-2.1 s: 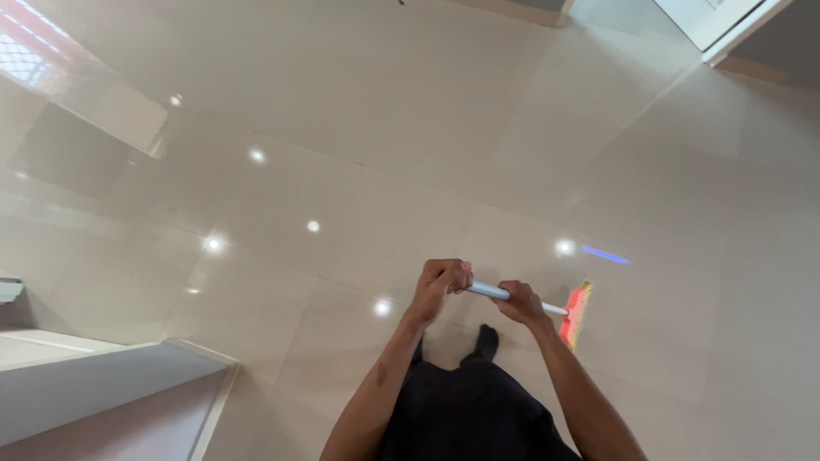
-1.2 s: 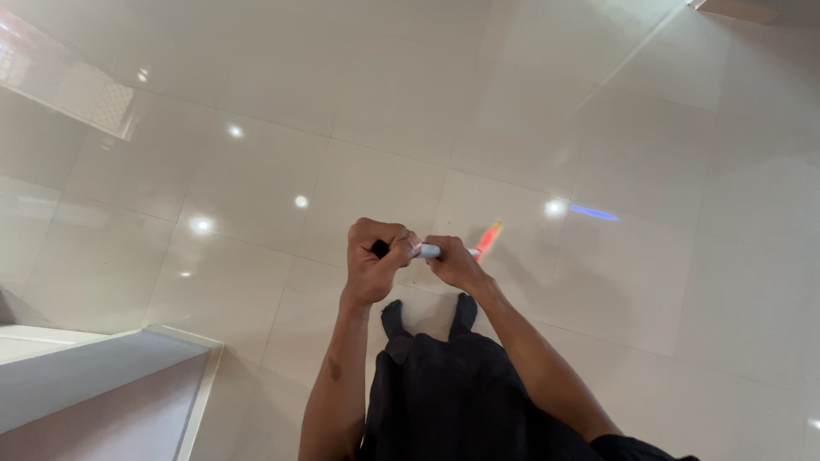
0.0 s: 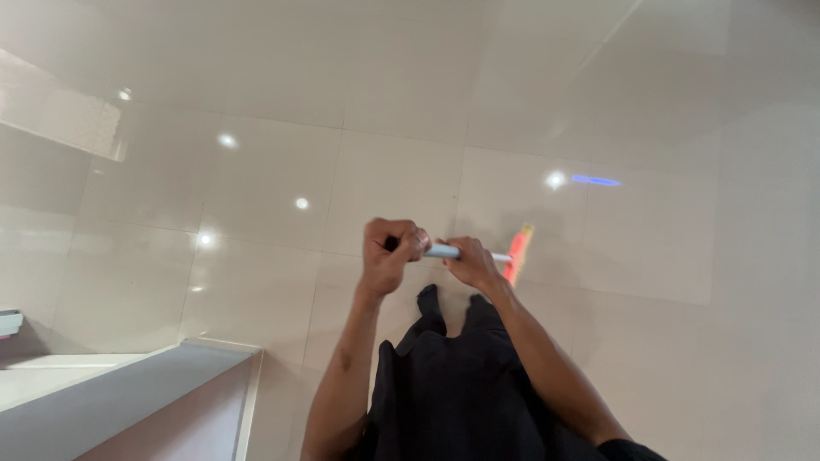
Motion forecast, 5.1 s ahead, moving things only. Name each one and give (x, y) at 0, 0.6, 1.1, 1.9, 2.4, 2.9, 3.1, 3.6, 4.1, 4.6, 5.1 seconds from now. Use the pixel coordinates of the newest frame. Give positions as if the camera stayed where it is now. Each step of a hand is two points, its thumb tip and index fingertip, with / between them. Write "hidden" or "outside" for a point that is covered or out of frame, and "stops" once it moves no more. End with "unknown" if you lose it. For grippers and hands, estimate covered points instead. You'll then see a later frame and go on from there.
broom with grey handle and red-yellow head: (454, 252) (412, 249) (455, 248) (464, 253) (516, 263) (473, 264) (479, 266) (542, 252) (478, 252) (591, 241) (598, 222)
left hand: (415, 237)/(403, 260) (386, 229)/(371, 253) (422, 235)/(411, 253) (466, 241)/(451, 269) (495, 263)/(488, 286) (471, 258)/(464, 288) (467, 259)/(459, 292) (477, 257)/(472, 281) (494, 250)/(480, 283) (545, 251)/(534, 269) (651, 232)/(632, 257)
right hand: (446, 257)/(445, 258) (407, 249)/(403, 256) (448, 252)/(448, 254) (448, 248)/(450, 255) (500, 261)/(503, 266) (455, 259)/(456, 266) (462, 260)/(467, 268) (485, 260)/(489, 257) (462, 249)/(457, 248) (535, 249)/(530, 255) (539, 245)/(546, 243)

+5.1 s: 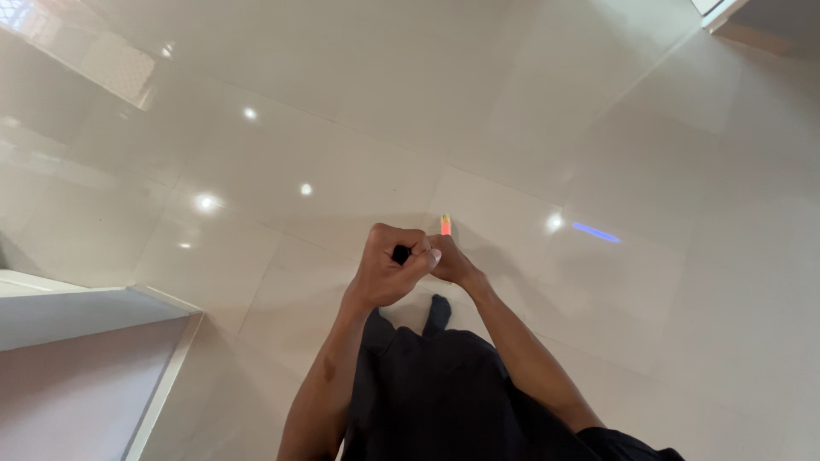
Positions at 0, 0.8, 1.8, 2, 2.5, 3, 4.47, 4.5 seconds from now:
broom with grey handle and red-yellow head: (442, 243) (531, 241) (622, 179) (573, 158) (635, 115) (704, 150) (698, 106) (704, 101)
left hand: (429, 253)/(404, 270) (523, 232)/(506, 248) (591, 149)/(577, 161) (587, 121)/(566, 135) (680, 81)/(650, 88) (675, 116)/(666, 133) (769, 58)/(756, 75) (783, 54)/(768, 70)
right hand: (416, 260)/(424, 260) (520, 245)/(515, 243) (562, 193)/(560, 196) (540, 174)/(542, 179) (581, 141)/(592, 153) (626, 174)/(630, 178) (633, 138)/(639, 139) (633, 137)/(640, 137)

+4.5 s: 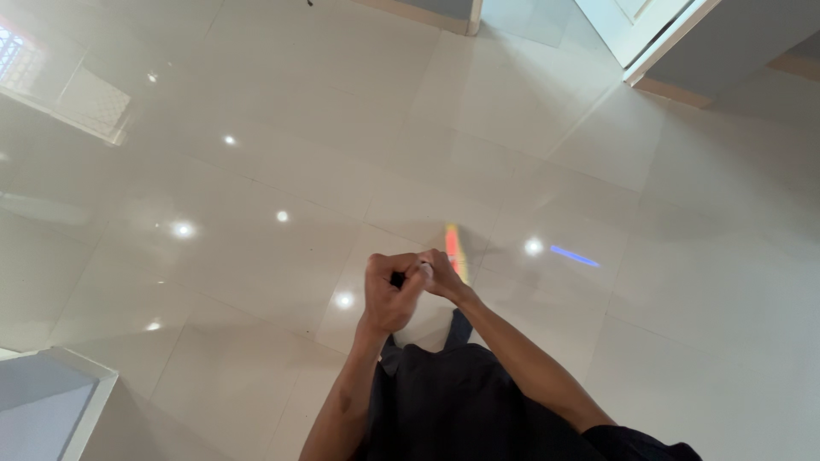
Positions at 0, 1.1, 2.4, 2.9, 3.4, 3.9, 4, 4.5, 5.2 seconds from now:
broom with grey handle and red-yellow head: (430, 268) (475, 263) (436, 119) (465, 98) (499, 99) (494, 37) (506, 41) (517, 88) (500, 45)
left hand: (421, 270)/(401, 290) (463, 259)/(449, 280) (428, 90)/(411, 107) (441, 74)/(427, 83) (483, 77)/(473, 89) outside/(493, 2) outside/(498, 11) (502, 62)/(495, 74) outside/(485, 16)
right hand: (413, 274)/(421, 273) (463, 268)/(458, 262) (416, 141)/(432, 149) (450, 127)/(464, 131) (491, 128)/(481, 121) (464, 82)/(478, 80) (479, 84)/(490, 83) (504, 117)/(498, 115) (479, 89)/(479, 90)

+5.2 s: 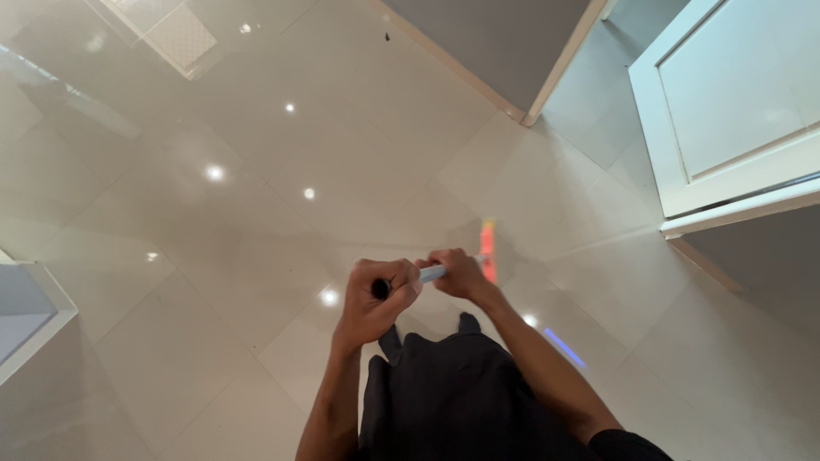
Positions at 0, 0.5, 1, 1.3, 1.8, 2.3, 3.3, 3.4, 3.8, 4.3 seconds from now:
broom with grey handle and red-yellow head: (439, 271) (470, 273) (427, 272) (453, 275) (451, 285) (423, 282) (429, 266) (446, 272) (530, 274) (511, 259)
left hand: (412, 285)/(382, 299) (441, 280)/(438, 292) (429, 288)/(408, 305) (423, 288)/(400, 302) (424, 290)/(416, 305) (411, 302)/(384, 317) (432, 282)/(413, 302) (444, 286)/(422, 308) (515, 280)/(491, 290) (514, 261)/(499, 280)
right hand: (431, 273)/(432, 272) (463, 271)/(463, 272) (410, 280)/(413, 275) (443, 275)/(444, 273) (447, 289)/(438, 281) (412, 293)/(411, 286) (416, 282)/(424, 279) (425, 284)/(430, 278) (516, 274)/(509, 267) (489, 264)/(483, 258)

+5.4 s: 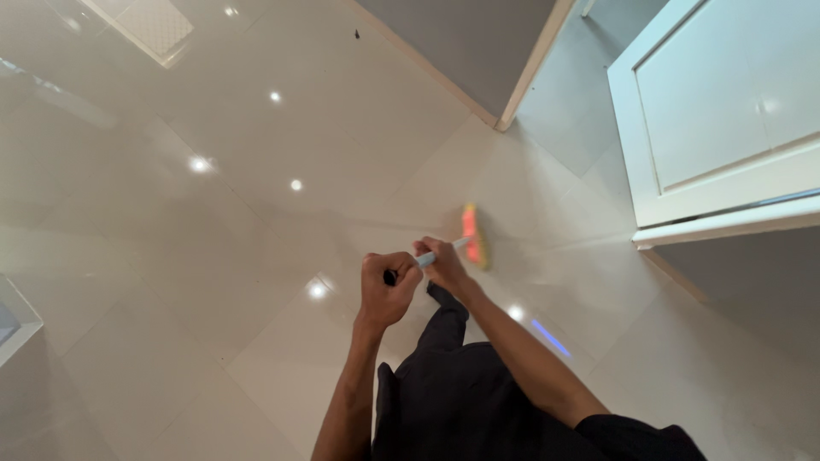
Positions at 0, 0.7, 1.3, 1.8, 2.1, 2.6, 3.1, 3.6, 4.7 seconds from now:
broom with grey handle and red-yellow head: (430, 257) (469, 227) (462, 176) (486, 168) (506, 169) (500, 127) (555, 108) (516, 115) (506, 136)
left hand: (413, 269)/(393, 285) (440, 245)/(418, 252) (459, 185)/(435, 199) (485, 168)/(457, 177) (493, 163)/(472, 180) (541, 116)/(521, 132) (554, 93)/(532, 103) (528, 92)/(515, 105) (505, 112)/(500, 138)
right hand: (416, 251)/(426, 257) (462, 234)/(459, 233) (433, 216)/(434, 211) (473, 189)/(471, 185) (491, 183)/(486, 182) (473, 168)/(471, 162) (538, 134)/(532, 132) (489, 143)/(487, 138) (484, 155)/(483, 155)

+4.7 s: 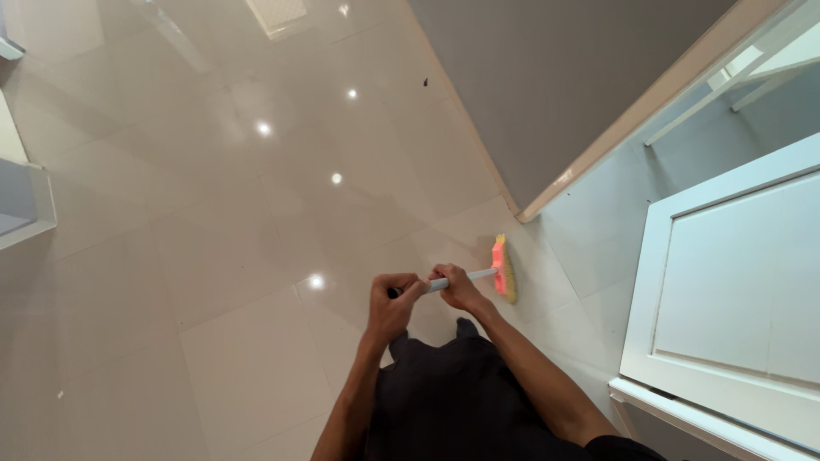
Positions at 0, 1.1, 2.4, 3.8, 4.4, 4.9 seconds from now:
broom with grey handle and red-yellow head: (445, 283) (473, 279) (468, 281) (332, 284) (386, 285) (358, 268)
left hand: (425, 280)/(409, 303) (452, 276)/(439, 298) (467, 288)/(451, 313) (281, 288)/(260, 299) (331, 278)/(315, 290) (324, 271)/(298, 295)
right hand: (437, 278)/(435, 278) (457, 276)/(461, 277) (443, 278)/(452, 283) (348, 287)/(350, 286) (394, 283)/(399, 283) (365, 278)/(366, 279)

